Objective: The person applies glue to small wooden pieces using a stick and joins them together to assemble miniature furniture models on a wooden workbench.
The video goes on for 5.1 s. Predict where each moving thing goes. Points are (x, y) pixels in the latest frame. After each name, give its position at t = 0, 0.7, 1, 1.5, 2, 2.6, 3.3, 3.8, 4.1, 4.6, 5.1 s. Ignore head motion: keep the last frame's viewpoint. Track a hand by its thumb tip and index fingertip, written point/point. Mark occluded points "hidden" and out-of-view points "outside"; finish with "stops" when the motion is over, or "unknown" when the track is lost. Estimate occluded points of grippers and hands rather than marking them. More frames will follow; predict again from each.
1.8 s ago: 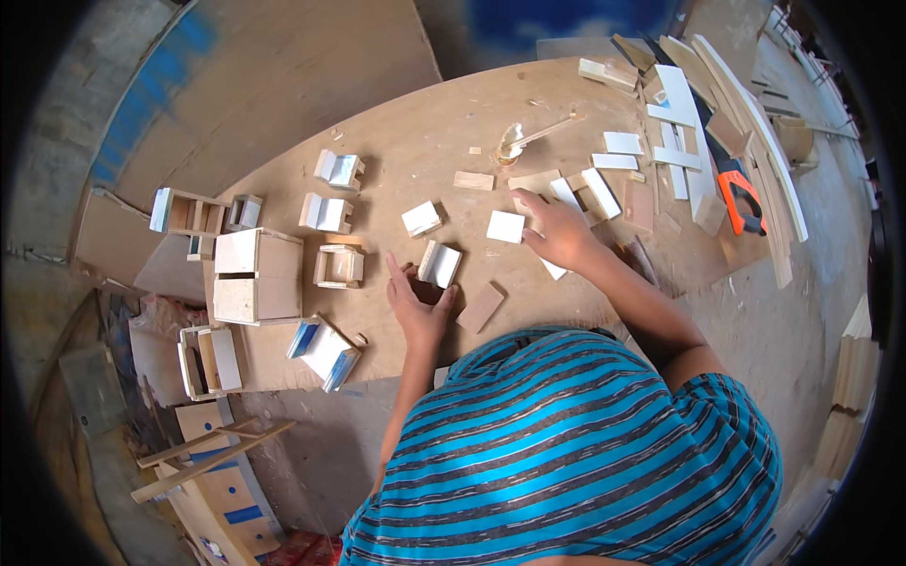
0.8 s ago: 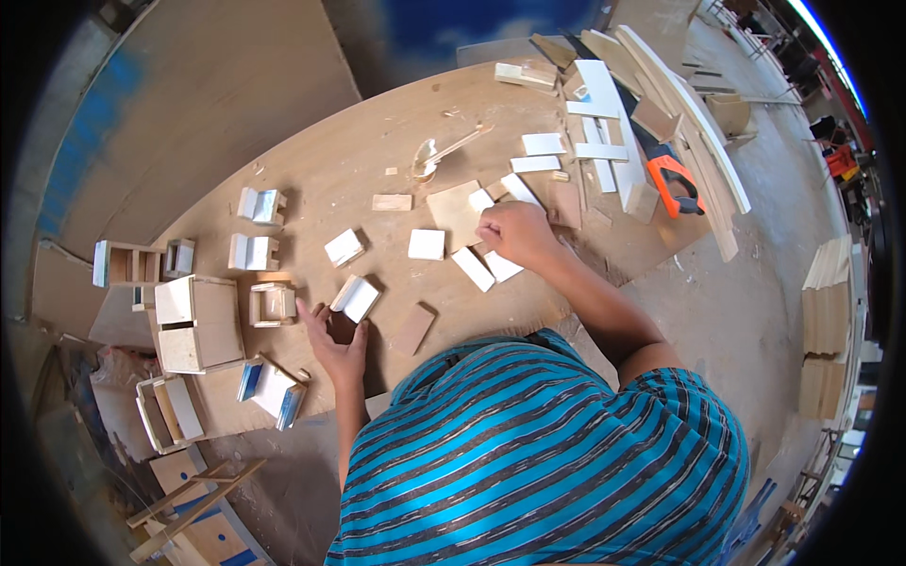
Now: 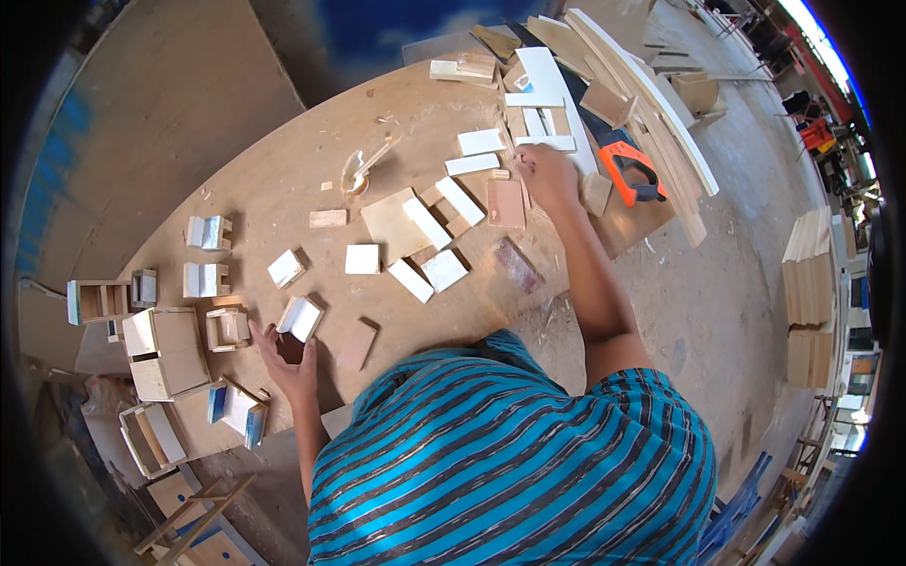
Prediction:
white square wooden panel: (362, 259) (362, 259) (362, 259) (362, 259) (355, 259) (344, 338) (330, 371) (350, 283) stops
small white panel with wooden ledge: (286, 267) (286, 267) (286, 267) (286, 267) (286, 267) (286, 267) (295, 264) (360, 254) (353, 247) (347, 263) (343, 263)
left hand: (310, 343)/(252, 323) (308, 346)/(255, 324) (309, 345)/(256, 323) (313, 342)/(257, 322) (317, 339)/(257, 319) (351, 359)/(336, 330) (345, 371)/(312, 350) (362, 298)/(340, 276) (369, 301)/(339, 265) (368, 299)/(308, 261) (363, 295)/(302, 261)
right hand: (522, 163)/(522, 158) (536, 212)/(539, 202) (481, 196)/(482, 179) (418, 216)/(414, 191) (373, 263)/(371, 246) (368, 351)/(344, 307) (308, 264)/(299, 241) (374, 254)/(373, 240) (367, 242)/(367, 232) (364, 255)/(352, 250) (384, 281)/(332, 234)

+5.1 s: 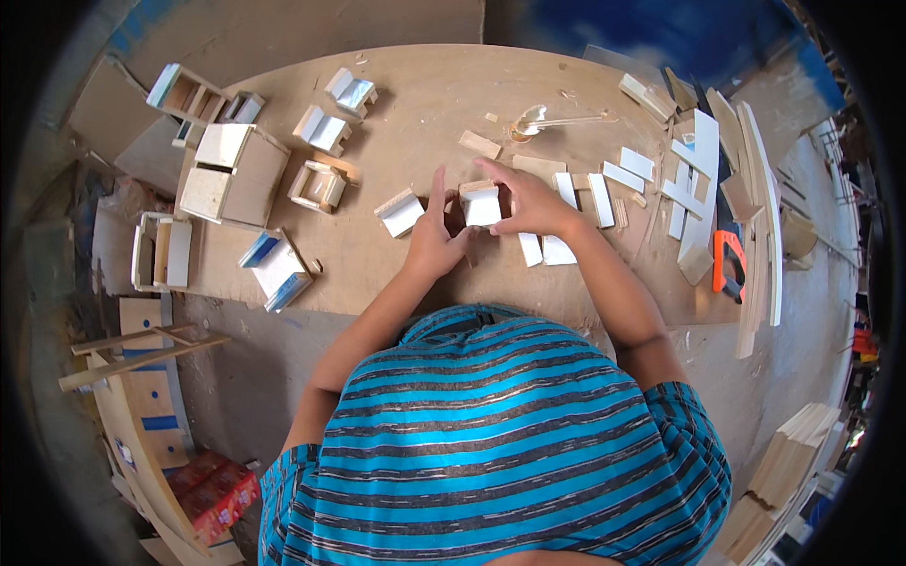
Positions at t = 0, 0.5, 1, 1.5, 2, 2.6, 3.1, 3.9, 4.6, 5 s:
white square wooden panel: (483, 211) (465, 222) (468, 218) (463, 220) (462, 239) (464, 241) (471, 256) (477, 253) (419, 252) (410, 286)
small white panel with wooden ledge: (478, 190) (483, 198) (468, 194) (462, 194) (485, 223) (500, 217) (485, 229) (476, 243) (495, 232) (528, 237)
left hand: (472, 229)/(437, 166) (457, 235)/(456, 177) (469, 249)/(423, 167) (461, 250)/(418, 176) (450, 238)/(450, 197) (462, 240)/(470, 232) (477, 256)/(480, 243) (474, 263)/(459, 207) (414, 245)/(404, 213) (403, 293)/(391, 257)
right hand: (499, 228)/(479, 160) (485, 243)/(497, 154) (502, 214)/(486, 176) (503, 220)/(487, 190) (486, 242)/(484, 203) (504, 223)/(504, 194) (494, 242)/(490, 218) (486, 237)/(483, 218) (488, 230)/(493, 233) (455, 277)/(439, 253)

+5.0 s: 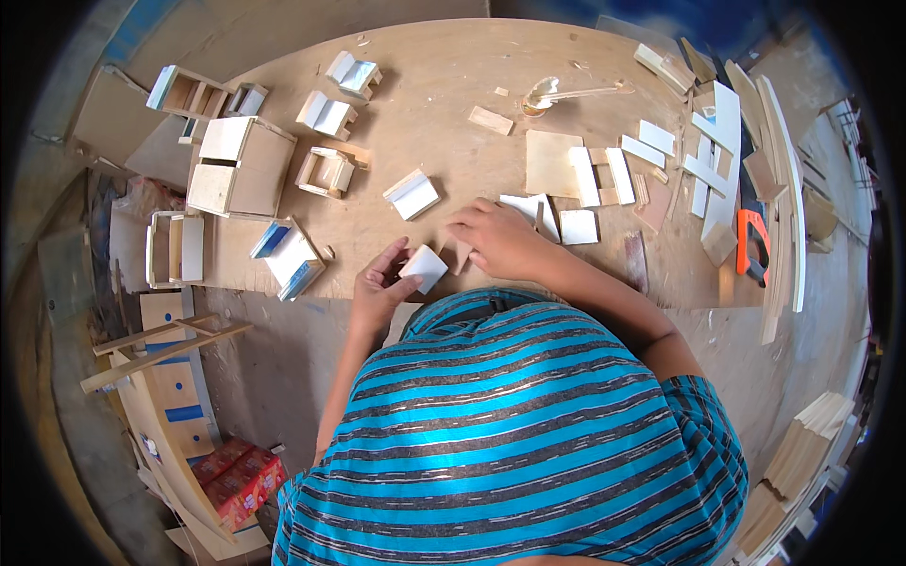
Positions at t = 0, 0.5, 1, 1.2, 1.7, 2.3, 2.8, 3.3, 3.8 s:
white square wooden panel: (423, 269) (430, 261) (458, 243) (471, 243) (492, 244) (543, 252) (488, 323) (504, 340) (576, 364)
plain rectangular wooden block: (462, 252) (474, 226) (478, 195) (481, 177) stops
purplish-brown sanding block: (636, 262) (636, 262) (636, 262) (636, 262) (636, 262) (586, 301) (516, 348) (515, 396) hidden
left hand: (417, 276)/(404, 240) (439, 280)/(418, 235) (460, 257)/(457, 229) (468, 255)/(466, 229) (483, 243)/(488, 230) (543, 258)/(552, 234) (506, 327)/(499, 295) (524, 350)/(512, 330) (590, 368)/(586, 358)
right hand: (470, 258)/(452, 234) (484, 238)/(491, 239) (484, 214)/(490, 193) (540, 190)/(539, 176) (645, 248)/(653, 237) (592, 235)/(584, 199) (510, 336)/(507, 306) (511, 380)/(505, 380) (602, 345)/(591, 326)

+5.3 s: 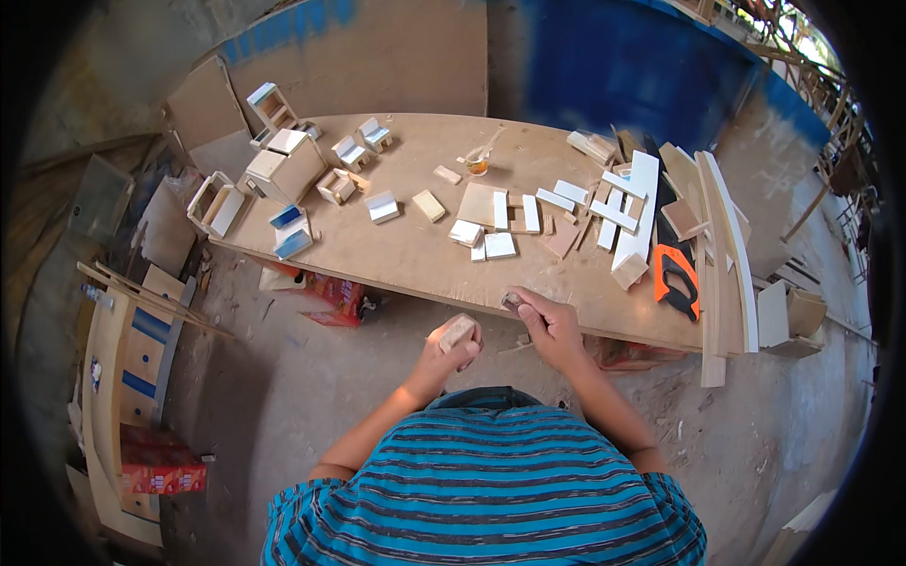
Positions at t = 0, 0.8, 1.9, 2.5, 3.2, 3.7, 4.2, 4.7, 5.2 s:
white square wooden panel: (457, 333) (418, 285) (377, 271) (416, 266) (415, 261) (426, 268) (412, 261) (371, 264) (365, 225)
purplish-brown sanding block: (514, 303) (440, 275) (399, 244) (410, 249) (422, 254) (442, 262) (444, 264) (435, 270) (430, 272)
left hand: (477, 353)/(476, 349) (433, 306)/(418, 258) (381, 285)/(377, 276) (416, 271)/(410, 263) (419, 268)/(418, 260) (424, 276)/(417, 267) (409, 278)/(407, 249) (368, 270)/(375, 253) (365, 222)/(369, 229)
right hand: (515, 311)/(512, 287) (420, 289)/(430, 285) (400, 259)/(386, 242) (431, 247)/(421, 234) (440, 246)/(432, 228) (449, 269)/(439, 251) (424, 272)/(430, 265) (423, 274)/(431, 259) (425, 278)/(428, 258)

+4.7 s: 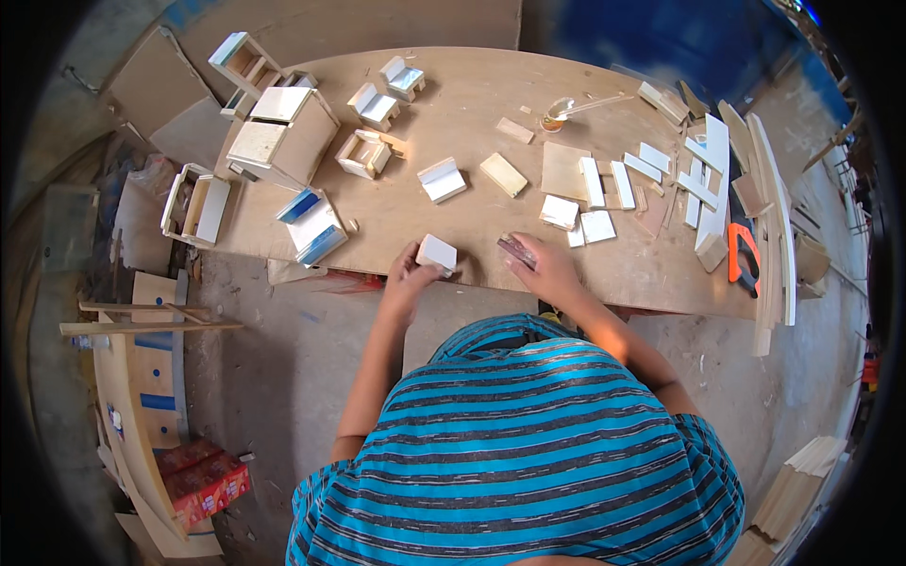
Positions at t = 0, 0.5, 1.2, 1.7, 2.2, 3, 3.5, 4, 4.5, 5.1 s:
white square wooden panel: (437, 255) (410, 199) (418, 192) (418, 187) stops
purplish-brown sanding block: (517, 253) (511, 255) (501, 222) (464, 149) (465, 149) (469, 157) (471, 164) stops
left hand: (438, 266)/(437, 239) (409, 194)/(414, 201) (403, 191)/(400, 185) (418, 213)/(399, 189) (418, 213)/(404, 187) (406, 214)/(390, 178) (416, 208)/(388, 178) (414, 213)/(396, 187) (408, 222)/(392, 185) (411, 212)/(398, 182)
right hand: (507, 262)/(510, 239) (507, 264)/(508, 239) (493, 233)/(494, 211) (453, 158)/(451, 158) (454, 157)/(450, 156) (458, 165)/(454, 162) (460, 175)/(456, 169) stops

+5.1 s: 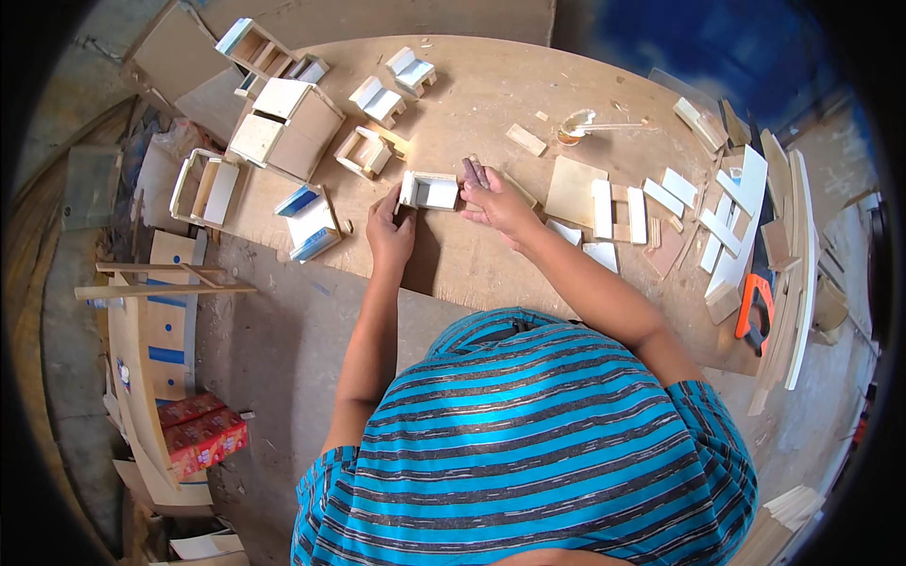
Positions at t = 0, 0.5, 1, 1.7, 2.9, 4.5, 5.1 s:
plain rectangular wooden block: (521, 191) (521, 191) (521, 191) (521, 191) (434, 211) (570, 158) (570, 158)
purplish-brown sanding block: (476, 174) (476, 173) (522, 171) (642, 253) stops
right hand: (464, 183)/(463, 175) (464, 184)/(464, 176) (517, 179)/(513, 172) (559, 214)/(565, 189) (457, 221)/(457, 205) (594, 201)/(601, 189) (580, 258)/(590, 229)

